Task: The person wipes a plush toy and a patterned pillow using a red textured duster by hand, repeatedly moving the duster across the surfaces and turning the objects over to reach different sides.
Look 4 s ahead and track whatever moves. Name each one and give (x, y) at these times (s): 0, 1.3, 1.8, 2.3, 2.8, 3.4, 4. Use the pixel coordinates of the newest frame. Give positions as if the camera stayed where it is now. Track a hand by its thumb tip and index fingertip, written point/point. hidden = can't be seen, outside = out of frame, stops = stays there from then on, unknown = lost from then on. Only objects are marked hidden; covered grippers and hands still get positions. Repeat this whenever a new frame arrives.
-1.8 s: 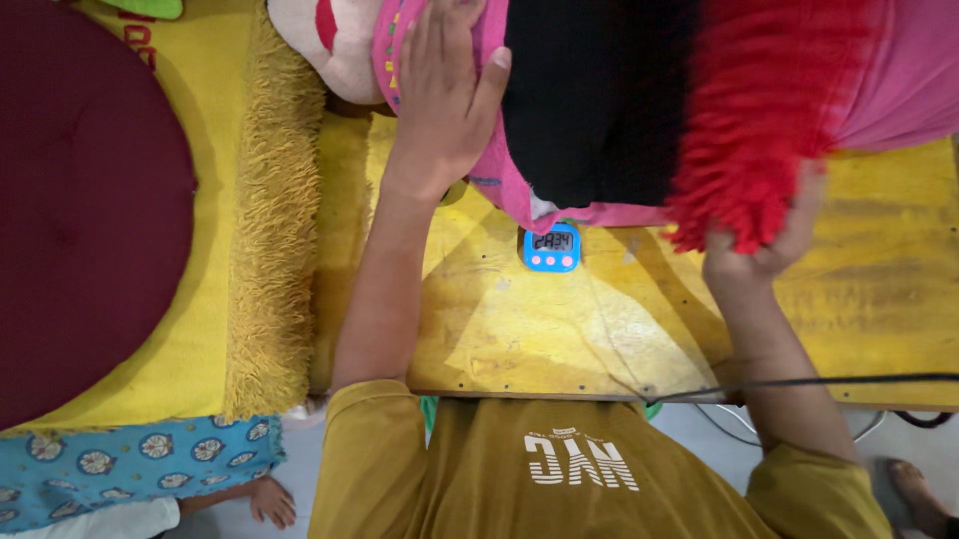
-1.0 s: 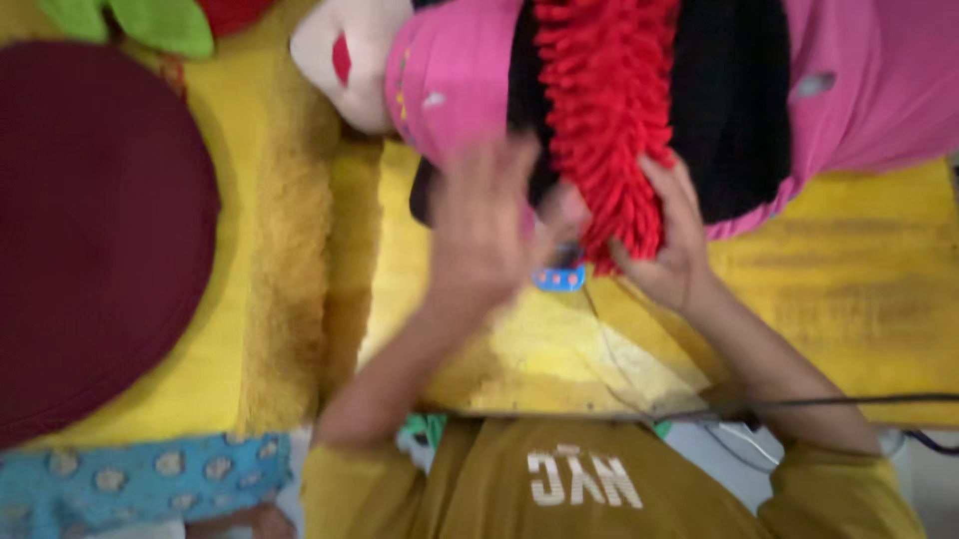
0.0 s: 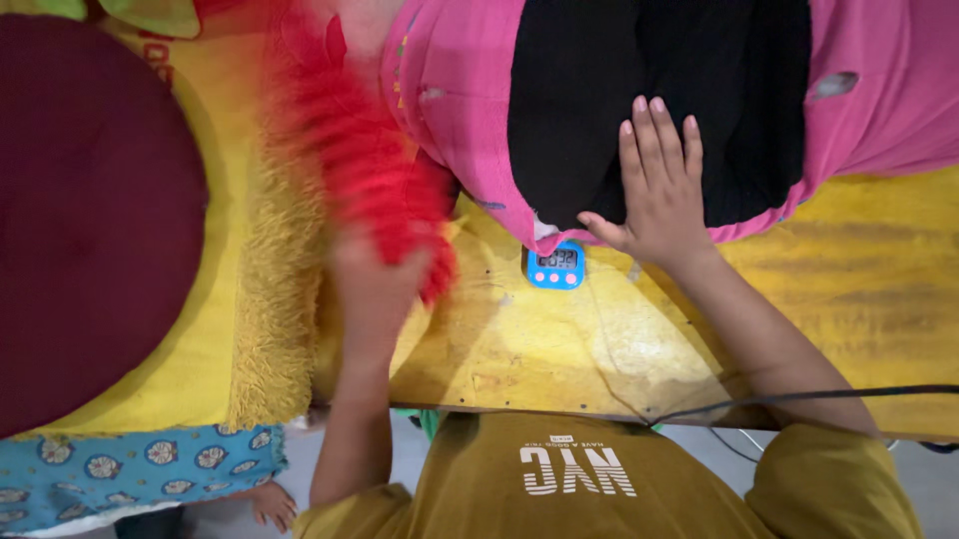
red chenille duster: (352, 135) (350, 116) (287, 115) (235, 115) (383, 119) (374, 111) (351, 113)
blue digital timer: (556, 266) (556, 266) (556, 266) (556, 266) (547, 257) (665, 264) (788, 253)
left hand: (424, 245)/(398, 213) (393, 222)/(298, 162) (357, 205)/(246, 153) (372, 208)/(293, 173) (408, 230)/(350, 167) (415, 214)/(357, 154) (396, 209)/(337, 149)
right hand: (580, 212)/(630, 124) (579, 208)/(630, 121) (577, 210)/(625, 127) (572, 225)/(627, 118) (552, 300)/(545, 257) (661, 286)/(664, 263) (775, 276)/(790, 240)

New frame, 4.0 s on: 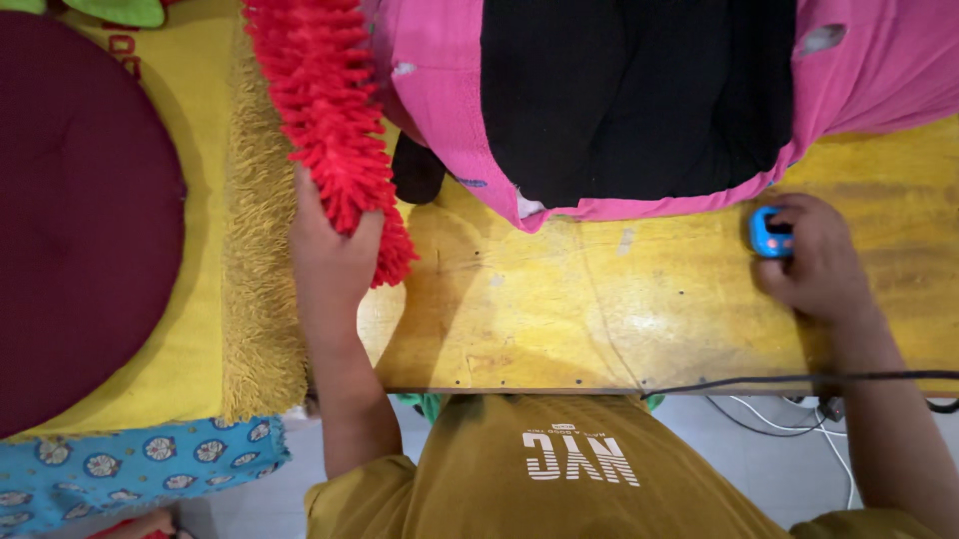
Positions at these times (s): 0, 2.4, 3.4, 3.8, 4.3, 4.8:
red chenille duster: (327, 112) (313, 104) (320, 123) (260, 126) (533, 132) (541, 94)
pink and black plush toy: (637, 82) (614, 72) (599, 107) (586, 91) (620, 76) (547, 108)
left hand: (378, 207)/(316, 149) (367, 169)/(300, 114) (360, 201)/(332, 154) (319, 219)/(278, 184) (510, 333)/(460, 222) (573, 193)/(518, 72)
right hand: (765, 256)/(777, 220) (727, 20)/outside (691, 165)/(669, 16) (672, 156)/(702, 85) (605, 216)/(605, 196) (650, 153)/(626, 101)

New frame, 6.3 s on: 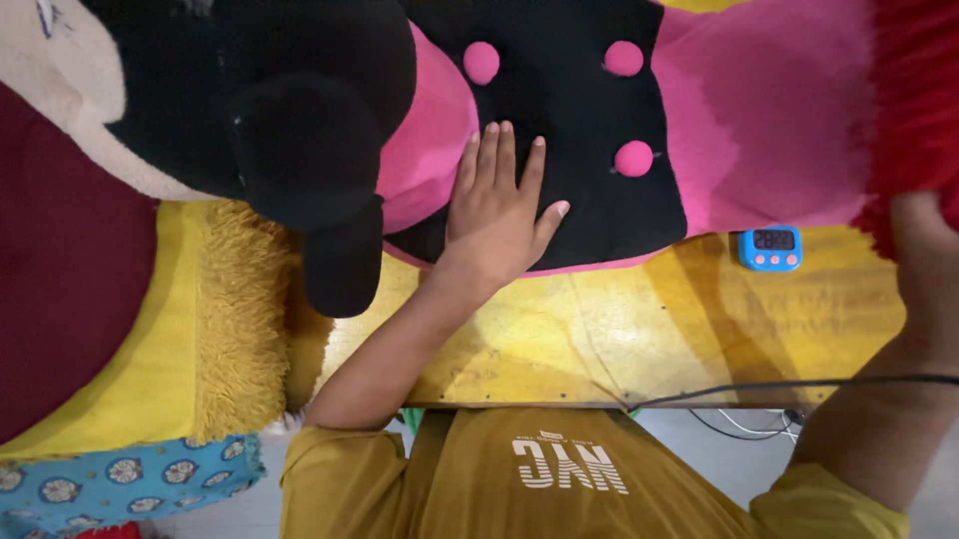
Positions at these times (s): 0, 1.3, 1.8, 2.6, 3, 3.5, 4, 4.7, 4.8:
red chenille duster: (917, 105) (602, 111) (621, 108) (631, 101) (611, 103) (660, 106) (762, 113) (796, 115) (818, 136)
right hand: (846, 207)/(905, 150) (677, 219)/(703, 161) (673, 217)/(701, 169) (678, 216)/(703, 167) (672, 216)/(691, 173) (678, 205)/(723, 167) (699, 214)/(766, 173) (764, 196)/(829, 161) (750, 206)/(836, 173)

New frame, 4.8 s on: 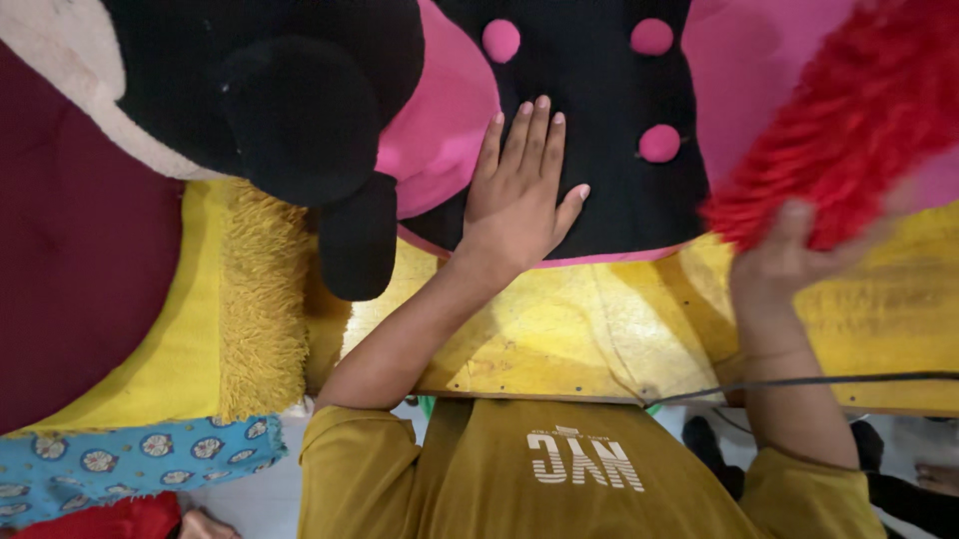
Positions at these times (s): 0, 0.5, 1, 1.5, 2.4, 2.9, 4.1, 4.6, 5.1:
red chenille duster: (854, 127) (761, 109) (600, 114) (583, 113) (511, 107) (471, 104) (486, 147) (500, 126) (558, 99)
left hand: (581, 188)/(554, 114) (582, 195)/(554, 120) (573, 180)/(558, 123) (624, 242)/(573, 114) (498, 224)/(477, 124) (481, 223)/(457, 102) (405, 272)/(378, 175) (472, 247)/(448, 132) (553, 192)/(539, 80)
right hand: (777, 199)/(871, 166) (687, 217)/(747, 181) (669, 210)/(699, 178) (619, 244)/(617, 204) (617, 221)/(644, 144) (620, 219)/(646, 143) stops

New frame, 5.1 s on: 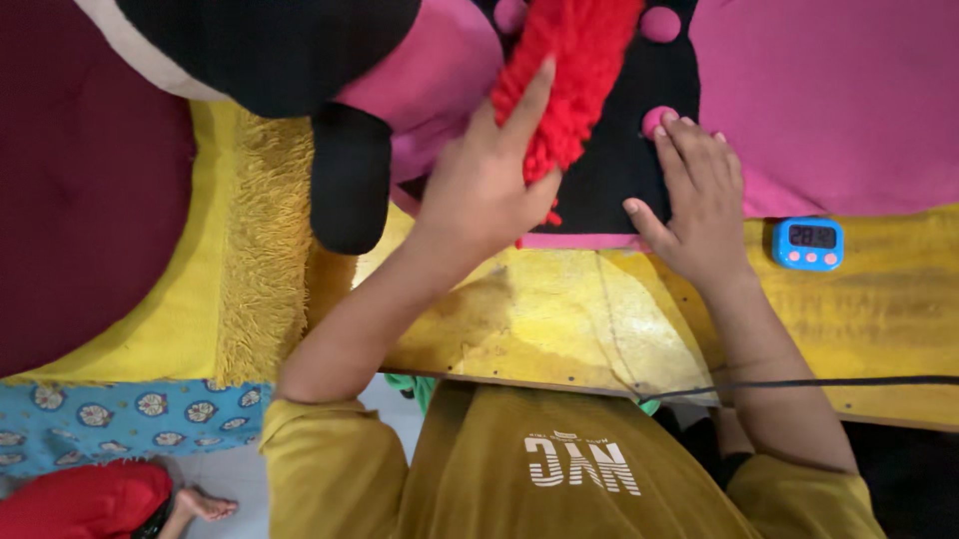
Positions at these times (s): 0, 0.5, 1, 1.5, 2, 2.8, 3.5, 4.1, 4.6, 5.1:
red chenille duster: (569, 75) (592, 62) (616, 57) (624, 62) (678, 49) (894, 60) (735, 52) (519, 78) (468, 82) (505, 71)
left hand: (559, 173)/(551, 53) (579, 142)/(549, 4) (601, 136)/outside (610, 156)/(606, 18) (654, 160)/(650, 34) (874, 171)/(927, 22) (673, 205)/(698, 85) (512, 201)/(475, 100) (474, 187)/(448, 80) (478, 179)/(484, 70)
right hand: (625, 206)/(660, 126) (624, 208)/(659, 133) (627, 205)/(664, 141) (628, 208)/(657, 160) (645, 203)/(667, 183) (626, 201)/(641, 145) (626, 194)/(661, 141) (639, 193)/(652, 145) stops

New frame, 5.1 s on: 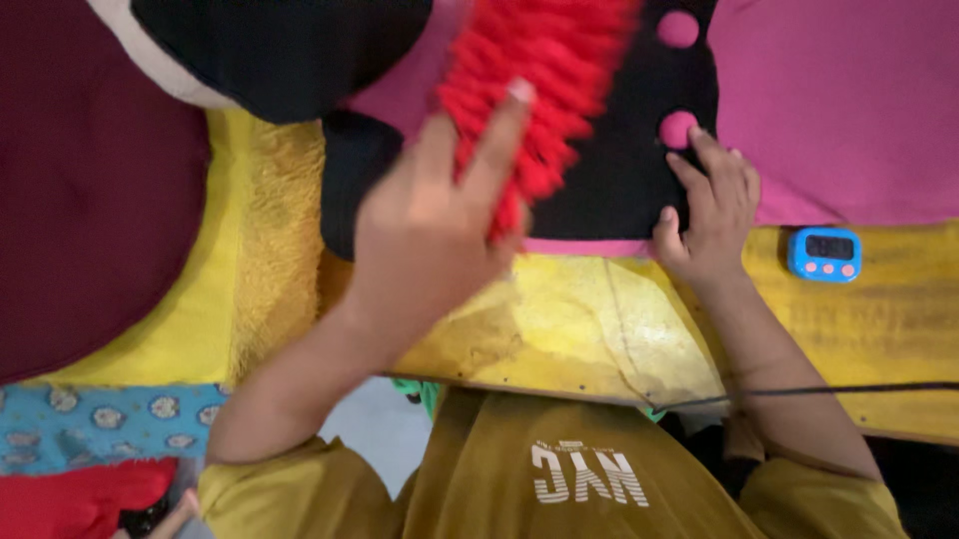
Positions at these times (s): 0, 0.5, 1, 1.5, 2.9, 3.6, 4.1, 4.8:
red chenille duster: (532, 82) (444, 70) (622, 101) (463, 101) (515, 105) (561, 93) (573, 76) (574, 76)
left hand: (501, 190)/(512, 83) (464, 185)/(447, 60) (510, 246)/(550, 167) (472, 236)/(466, 126) (473, 223)/(449, 131) (522, 192)/(481, 103) (567, 167)/(547, 59) (516, 186)/(527, 53)

